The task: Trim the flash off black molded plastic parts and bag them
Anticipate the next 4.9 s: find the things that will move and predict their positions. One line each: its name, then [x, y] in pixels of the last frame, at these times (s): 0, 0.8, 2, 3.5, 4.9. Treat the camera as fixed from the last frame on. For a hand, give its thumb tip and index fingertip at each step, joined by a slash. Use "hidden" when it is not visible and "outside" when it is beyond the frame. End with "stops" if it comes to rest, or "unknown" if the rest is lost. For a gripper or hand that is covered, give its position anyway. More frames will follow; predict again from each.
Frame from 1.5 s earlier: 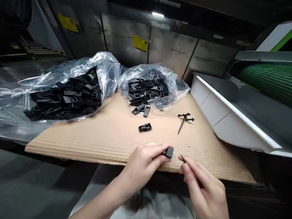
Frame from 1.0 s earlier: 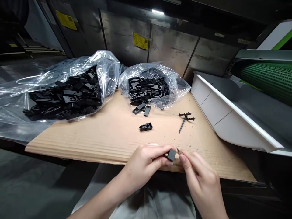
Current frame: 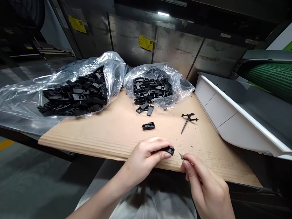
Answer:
utility knife: [184, 158] [176, 162] [180, 158] [181, 166] hidden
black plastic buckle housing: [167, 150] [169, 156] [169, 152] [171, 162] hidden
left hand: [171, 153]/[177, 151] [169, 157]/[178, 159] [170, 158]/[175, 153] [166, 160]/[179, 155] [84, 72]/[81, 66]
right hand: [187, 167]/[181, 158] [177, 162]/[175, 177] [183, 163]/[178, 153] [181, 167]/[185, 187] unknown

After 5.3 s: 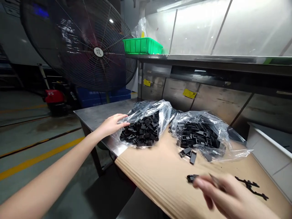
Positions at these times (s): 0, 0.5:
left hand: [129, 122]/[128, 117] [122, 111]/[123, 114]

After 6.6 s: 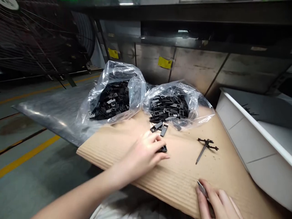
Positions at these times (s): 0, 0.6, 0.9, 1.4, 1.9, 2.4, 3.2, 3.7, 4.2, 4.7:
utility knife: hidden [196, 191] [204, 203] [194, 194] [201, 186] [200, 194] [198, 190] [193, 190] [204, 190] [208, 190]
black plastic buckle housing: [162, 148] [180, 177] [187, 180] [184, 178] [185, 181] [186, 179] [184, 180] [184, 181] [184, 178] [182, 174]
left hand: [162, 149]/[162, 146] [181, 181]/[186, 163] [183, 182]/[193, 175] [183, 180]/[190, 177] [181, 181]/[190, 176] [183, 181]/[191, 177] [181, 181]/[190, 178] [181, 182]/[189, 180] [181, 179]/[189, 176] [182, 181]/[189, 175]

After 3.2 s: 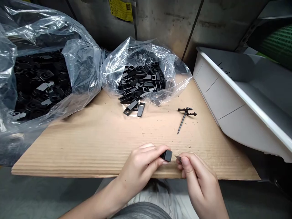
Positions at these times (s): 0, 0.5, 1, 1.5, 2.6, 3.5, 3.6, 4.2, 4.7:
utility knife: [180, 160] [176, 161] [185, 159] [189, 156] [180, 175] [190, 189] [180, 161] [171, 162] [178, 158]
black plastic buckle housing: [167, 156] [167, 157] [166, 154] [163, 153] [161, 161] [160, 159] stops
left hand: [163, 158]/[171, 152] [163, 159]/[171, 154] [163, 156]/[171, 150] [163, 160]/[170, 151] [160, 162]/[169, 165] [162, 163]/[169, 162] [163, 162]/[168, 159] [162, 161]/[167, 164] [162, 166]/[167, 166]
right hand: [185, 161]/[178, 167] [178, 159]/[175, 172] [174, 156]/[173, 160] [186, 162]/[180, 157] [174, 172]/[165, 168] [180, 173]/[171, 164] [181, 172]/[173, 158] [172, 168]/[164, 164] [179, 165]/[174, 158]

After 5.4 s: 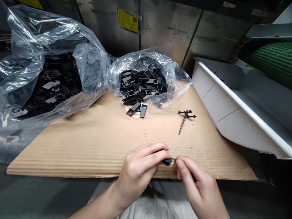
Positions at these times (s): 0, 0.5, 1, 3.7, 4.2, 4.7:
utility knife: [176, 161] [175, 168] [185, 157] hidden outside [190, 110]
black plastic sprue runner: hidden hidden hidden outside outside [175, 126]
left hand: [159, 158]/[173, 160] [160, 159]/[174, 162] [164, 161]/[174, 156] unknown
right hand: [179, 163]/[178, 178] [173, 169]/[180, 192] [174, 158]/[173, 155] unknown

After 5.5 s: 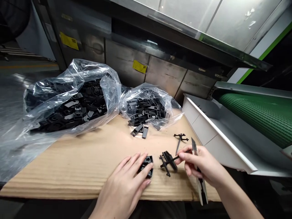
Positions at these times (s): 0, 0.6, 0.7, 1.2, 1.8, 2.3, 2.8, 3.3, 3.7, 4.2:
utility knife: [199, 172] [190, 167] [203, 160] [199, 166] [177, 191] [174, 191] [183, 187] [174, 186] [185, 186] hidden
black plastic sprue runner: [168, 162] [163, 159] [176, 151] [191, 150] stops
black plastic buckle housing: [149, 173] [149, 172] [149, 173] [147, 179] [167, 183] [167, 183] [167, 183] [168, 185] [169, 192] [163, 180]
left hand: [146, 178]/[152, 165] [147, 178]/[153, 165] [146, 178]/[152, 165] [147, 182]/[152, 174] [160, 183]/[170, 175] [163, 182]/[170, 178] [165, 182]/[171, 179] [164, 184]/[171, 181] [171, 190]/[173, 189] [165, 182]/[168, 166]
right hand: [177, 152]/[178, 156] [171, 144]/[172, 151] [185, 140]/[185, 146] [202, 166]/[192, 152] [179, 201]/[174, 190] [177, 199]/[171, 192] [185, 194]/[179, 189] [176, 192]/[172, 202] [177, 182]/[177, 185] unknown

